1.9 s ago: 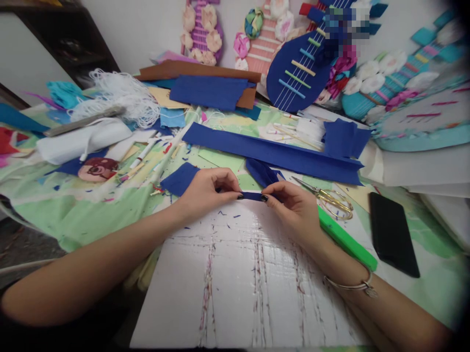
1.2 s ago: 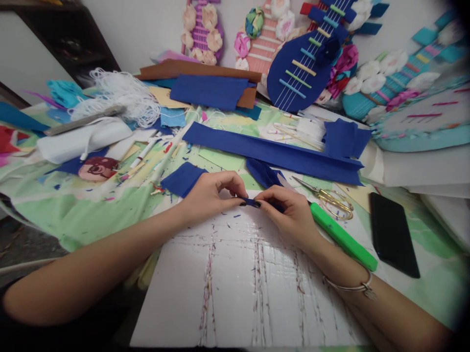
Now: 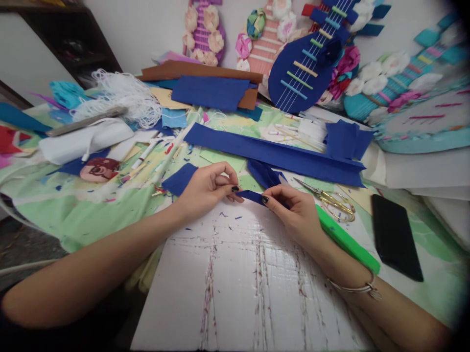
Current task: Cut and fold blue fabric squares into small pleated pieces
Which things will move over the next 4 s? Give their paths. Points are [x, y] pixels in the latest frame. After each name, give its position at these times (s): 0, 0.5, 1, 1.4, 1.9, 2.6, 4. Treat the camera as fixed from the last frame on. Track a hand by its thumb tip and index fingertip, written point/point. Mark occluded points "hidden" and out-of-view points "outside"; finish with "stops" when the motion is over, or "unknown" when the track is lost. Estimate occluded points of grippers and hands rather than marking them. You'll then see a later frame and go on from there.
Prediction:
pleated blue fabric strip: [252, 197] [253, 196] [254, 196] [254, 196] [254, 197] [257, 204] [248, 198]
left hand: [240, 187]/[235, 184] [246, 200]/[242, 194] [245, 197]/[241, 197] [245, 197]/[238, 196] [242, 199]/[239, 182] [246, 203]/[248, 201] [245, 200]/[248, 201]

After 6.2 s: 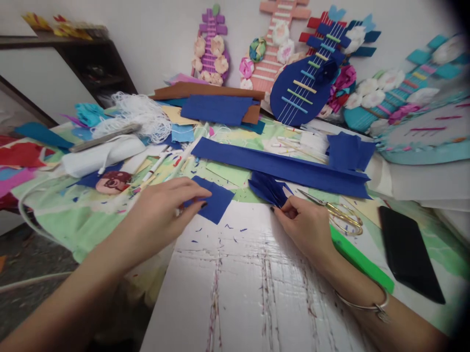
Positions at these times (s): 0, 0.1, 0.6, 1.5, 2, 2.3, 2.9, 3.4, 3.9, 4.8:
blue fabric square: [209, 198] [209, 198] [215, 195] [244, 209] [242, 211] [243, 210] [243, 212] stops
left hand: [206, 205]/[211, 198] [212, 215]/[215, 199] [219, 196]/[226, 199] [232, 213]/[242, 223] [234, 223]/[238, 235] [234, 227]/[236, 235] [229, 198]/[228, 179] [235, 210]/[238, 193] [238, 207]/[241, 203] [250, 207]/[244, 211]
right hand: [279, 209]/[285, 216] [277, 209]/[285, 217] [273, 208]/[277, 208] [265, 230]/[258, 234] [263, 239]/[259, 242] [263, 238]/[259, 244] [266, 235]/[260, 241] stops

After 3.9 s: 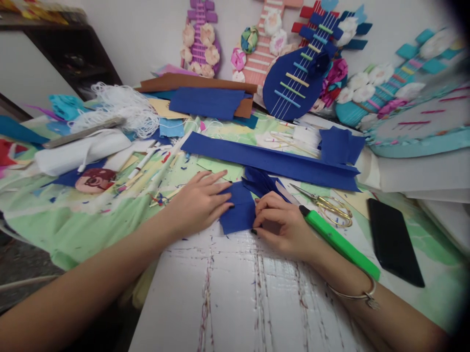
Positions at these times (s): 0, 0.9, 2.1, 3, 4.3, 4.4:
left hand: [230, 203]/[234, 199] [243, 203]/[237, 208] [207, 173]/[212, 177] [226, 217]/[227, 229] [227, 221]/[231, 230] [228, 219]/[232, 229]
right hand: [259, 227]/[258, 233] [258, 228]/[255, 235] [259, 226]/[258, 231] [260, 229]/[254, 233] [257, 228]/[249, 234] [257, 225]/[247, 233]

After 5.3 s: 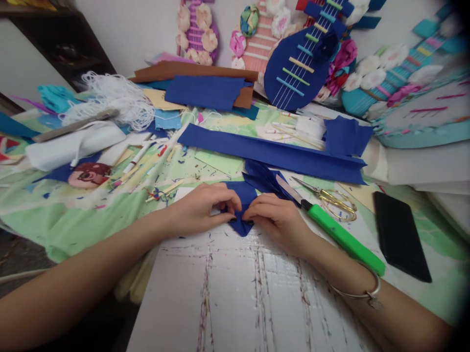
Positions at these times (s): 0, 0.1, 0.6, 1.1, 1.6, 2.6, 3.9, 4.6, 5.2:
left hand: [233, 214]/[239, 215] [233, 214]/[239, 215] [232, 214]/[239, 214] [232, 213]/[238, 213] [231, 212]/[241, 202] [233, 211]/[242, 202] [250, 280]/[251, 237] [250, 278]/[252, 238] [249, 276]/[252, 234]
right hand: [252, 213]/[245, 222] [251, 213]/[244, 221] [249, 213]/[244, 213] [247, 213]/[243, 212] [246, 213]/[243, 213] [247, 212]/[239, 217] [254, 215]/[240, 207] [265, 211]/[247, 203] [257, 215]/[246, 202]

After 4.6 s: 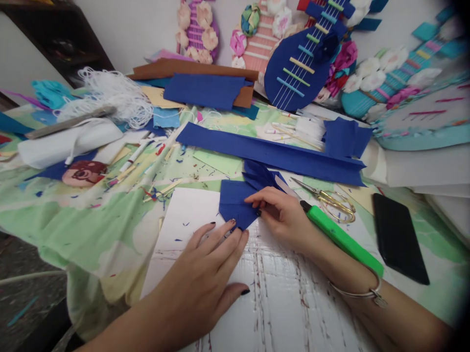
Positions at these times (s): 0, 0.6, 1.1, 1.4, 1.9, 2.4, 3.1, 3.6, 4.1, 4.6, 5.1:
left hand: [249, 280]/[251, 238] [247, 278]/[251, 234] [245, 277]/[245, 240] [234, 270]/[242, 242] [226, 212]/[232, 210] [226, 212]/[232, 210] [226, 212]/[232, 210] [228, 216]/[231, 220] [229, 217]/[231, 221] [218, 201]/[225, 207] [225, 219]/[236, 200]
right hand: [264, 212]/[246, 203] [257, 215]/[245, 202] [256, 215]/[243, 203] [258, 220]/[246, 223] [252, 239]/[238, 245] [250, 241]/[239, 245] [251, 241]/[238, 245] [251, 242]/[238, 246] [254, 247]/[239, 253] [252, 248]/[242, 255] [255, 248]/[243, 254]

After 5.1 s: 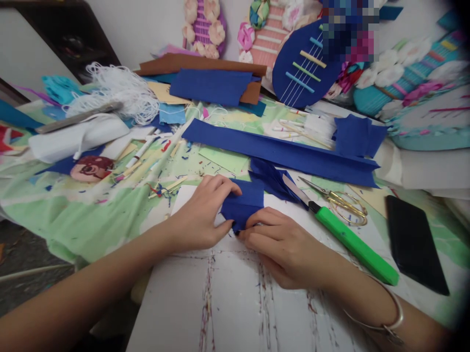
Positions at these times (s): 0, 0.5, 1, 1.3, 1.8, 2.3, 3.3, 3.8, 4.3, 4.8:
blue fabric square: [243, 202] [239, 204] [232, 203] [229, 206] [230, 209] [236, 203] [244, 203] [248, 221] [240, 199] [239, 207]
left hand: [231, 218]/[242, 199] [207, 195]/[231, 193] [220, 192]/[224, 177] [216, 189]/[225, 174] [224, 188]/[226, 180] [226, 188]/[223, 176] [223, 204]/[228, 178] [225, 223]/[244, 221] [230, 211]/[233, 214] [225, 223]/[229, 231]
right hand: [261, 248]/[248, 255] [264, 249]/[249, 257] [266, 216]/[253, 207] [260, 213]/[255, 195] [271, 209]/[267, 206] [242, 251]/[242, 229] [271, 194]/[275, 184] [278, 196]/[274, 188] [256, 228]/[251, 214] [265, 227]/[257, 230]

